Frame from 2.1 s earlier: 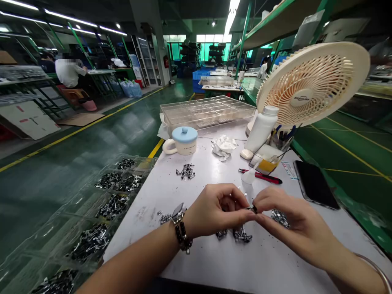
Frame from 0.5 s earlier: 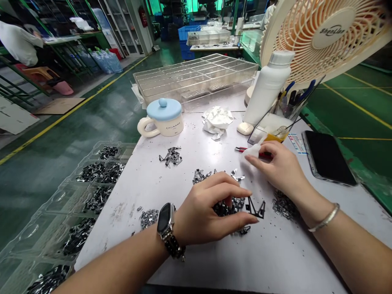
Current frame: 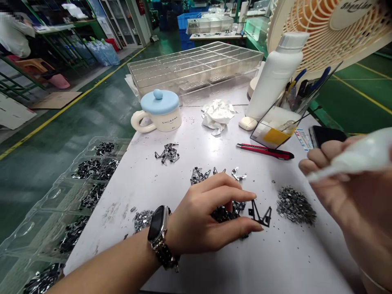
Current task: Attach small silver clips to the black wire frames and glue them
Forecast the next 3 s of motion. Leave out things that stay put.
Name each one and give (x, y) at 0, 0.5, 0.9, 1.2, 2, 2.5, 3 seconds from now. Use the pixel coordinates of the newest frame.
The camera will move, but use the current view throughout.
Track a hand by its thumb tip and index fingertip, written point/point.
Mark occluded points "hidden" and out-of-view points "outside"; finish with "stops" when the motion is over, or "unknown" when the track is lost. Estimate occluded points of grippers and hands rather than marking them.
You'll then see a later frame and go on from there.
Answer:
small translucent glue bottle: (287, 159) (351, 180) (345, 179) (344, 179) (350, 176) (353, 175) (353, 175)

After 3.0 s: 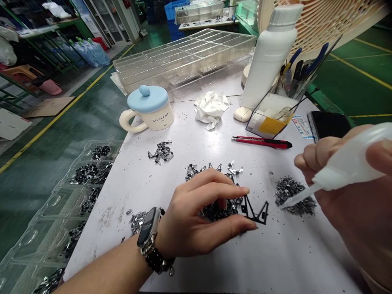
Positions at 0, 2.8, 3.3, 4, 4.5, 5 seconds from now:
black wire frame: (254, 212) hidden hidden (258, 226) (247, 206) (246, 206)
small translucent glue bottle: (354, 162) (259, 148) stops
small silver clip: hidden hidden hidden (268, 171) (264, 191) (249, 199)
right hand: (368, 147)/(348, 163) (147, 230)/(153, 232) (151, 226)/(156, 229) (268, 172)/(269, 162) (273, 195)/(269, 189) (256, 202)/(250, 200)

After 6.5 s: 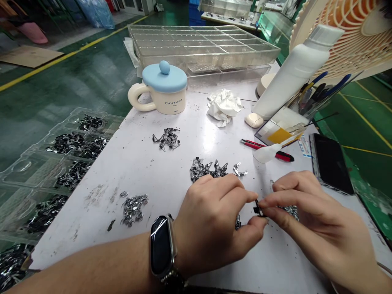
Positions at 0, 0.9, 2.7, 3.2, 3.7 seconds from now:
black wire frame: (258, 209) (267, 215) (277, 226) (285, 233) (288, 232)
left hand: (260, 214)/(258, 201) (267, 226)/(257, 207) (280, 231)/(288, 230) (285, 239)/(296, 240) (308, 261)/(289, 216)
right hand: (268, 210)/(263, 206) (293, 195)/(289, 190) unknown

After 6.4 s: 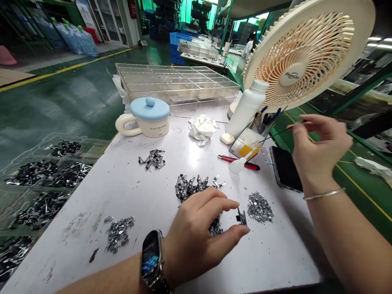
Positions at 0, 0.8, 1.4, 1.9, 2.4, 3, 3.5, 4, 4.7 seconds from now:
black wire frame: (241, 217) (238, 210) (238, 211) (238, 211) (236, 209) (235, 208) (240, 216) (240, 218) (242, 220)
small silver clip: hidden hidden hidden hidden (257, 186) (262, 197) (249, 206) (244, 208) (246, 210)
left hand: (244, 226)/(240, 210) (242, 220)/(238, 203) (244, 221)/(237, 203) (244, 221)/(235, 202) (236, 217)/(233, 202) (231, 215)/(228, 198) (240, 223)/(235, 206) (243, 227)/(235, 206) (245, 230)/(237, 209)
right hand: (293, 126)/(292, 118) (253, 193)/(250, 198) (253, 194)/(250, 197) (251, 196)/(248, 196) (261, 187)/(259, 186) (269, 195)/(269, 194) (253, 210)/(250, 207) (249, 215)/(245, 207) (248, 218)/(249, 216)

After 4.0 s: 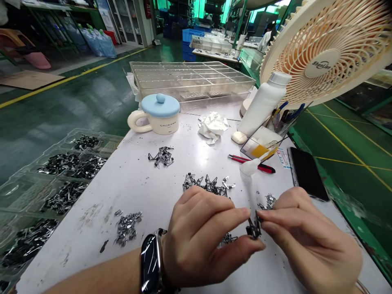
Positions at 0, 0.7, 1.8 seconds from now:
left hand: (257, 239)/(248, 214) (259, 242)/(251, 217) (259, 244)/(253, 207)
right hand: (263, 223)/(259, 215) (263, 228)/(265, 227) (258, 234)/(271, 214)

